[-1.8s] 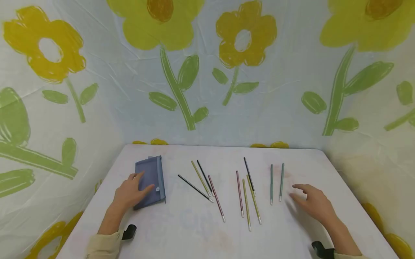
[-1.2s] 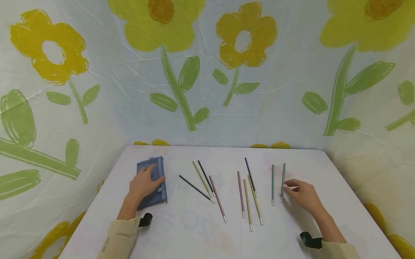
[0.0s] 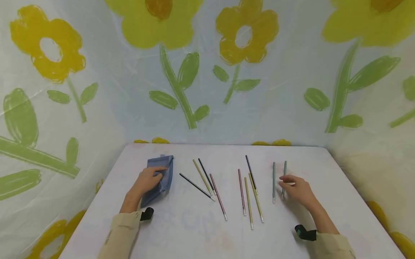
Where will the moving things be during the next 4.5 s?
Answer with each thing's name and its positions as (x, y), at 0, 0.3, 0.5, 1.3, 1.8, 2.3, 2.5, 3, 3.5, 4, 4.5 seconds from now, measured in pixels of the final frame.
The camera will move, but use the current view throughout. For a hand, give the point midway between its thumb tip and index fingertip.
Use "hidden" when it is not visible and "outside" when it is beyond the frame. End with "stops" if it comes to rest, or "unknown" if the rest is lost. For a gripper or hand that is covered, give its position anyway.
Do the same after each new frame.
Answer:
blue mesh pencil pouch: (158, 180) (159, 179) (159, 180) (157, 179) (163, 181) (162, 183) (159, 182) (159, 182) (162, 183) (164, 184) (167, 185)
teal pencil: (285, 178) (285, 178) (285, 178) (285, 178) (285, 178) (284, 180) (284, 180) (281, 181) (267, 176) (220, 178) (193, 176)
left hand: (170, 171) (172, 175) (172, 176) (170, 176) (173, 176) (174, 178) (173, 177) (169, 176) (170, 177) (172, 177) (176, 177)
right hand: (286, 181) (286, 181) (287, 180) (289, 178) (290, 176) (290, 178) (290, 177) (286, 176) (272, 171) (224, 172) (198, 171)

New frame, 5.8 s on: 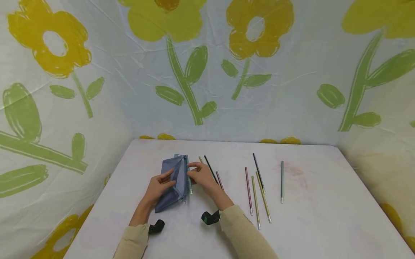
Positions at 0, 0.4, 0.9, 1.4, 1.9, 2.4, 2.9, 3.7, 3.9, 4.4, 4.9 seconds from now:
teal pencil: (189, 176) (185, 177) (183, 176) (181, 176) (181, 177) (181, 176) (179, 174) hidden hidden hidden hidden
left hand: (181, 176) (181, 176) (181, 177) (183, 178) (183, 179) (183, 174) (181, 174) (174, 170) (174, 170) (178, 173) (179, 172)
right hand: (194, 170) (190, 171) (188, 170) (187, 168) (186, 169) (187, 171) (185, 174) (207, 169) (235, 162) (293, 170) (291, 175)

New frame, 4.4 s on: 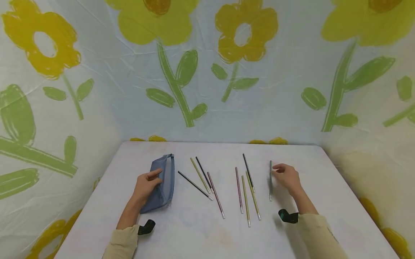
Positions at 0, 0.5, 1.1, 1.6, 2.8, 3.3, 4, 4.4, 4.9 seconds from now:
blue mesh pencil pouch: (160, 183) (159, 182) (164, 181) hidden (164, 181) stops
teal pencil: (270, 181) (271, 181) (272, 180) (273, 180) (232, 167) (196, 172) (185, 169) (179, 173) (175, 176)
right hand: (280, 170) (279, 174) (277, 174) (276, 174) (237, 158) (201, 163) (191, 160) (184, 166) (180, 170)

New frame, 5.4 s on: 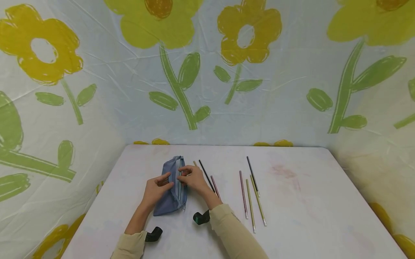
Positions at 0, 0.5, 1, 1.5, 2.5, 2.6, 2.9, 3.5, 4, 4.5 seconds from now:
right hand: (184, 174) (185, 176) (185, 175) (186, 173) (213, 167) (224, 166) (245, 166) (257, 170) stops

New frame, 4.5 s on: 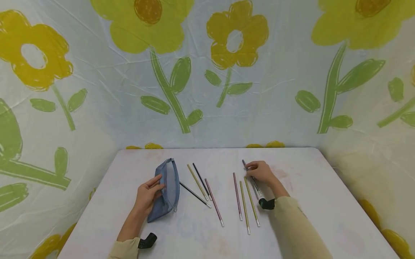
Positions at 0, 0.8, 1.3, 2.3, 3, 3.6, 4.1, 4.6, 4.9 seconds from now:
dark blue pencil: (251, 178) (226, 174) (193, 176) (175, 180) (172, 182) (169, 183) hidden hidden hidden
right hand: (253, 170) (230, 164) (198, 165) (181, 170) (176, 175) (181, 175) (210, 172) (255, 179) (261, 187)

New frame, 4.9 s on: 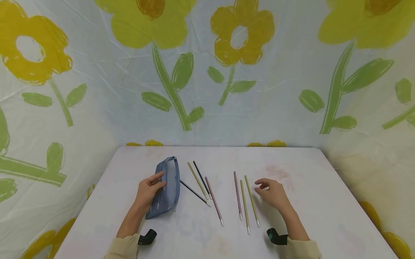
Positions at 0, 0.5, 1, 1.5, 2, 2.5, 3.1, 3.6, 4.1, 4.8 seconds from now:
yellow pencil: (252, 201) (252, 201) (255, 201) (230, 183) (184, 173) (176, 175) (174, 178) (174, 179) (169, 178) hidden
right hand: (262, 187) (255, 192) (256, 192) (233, 175) (191, 164) (184, 168) (181, 174) (180, 175) (181, 174) (210, 174)

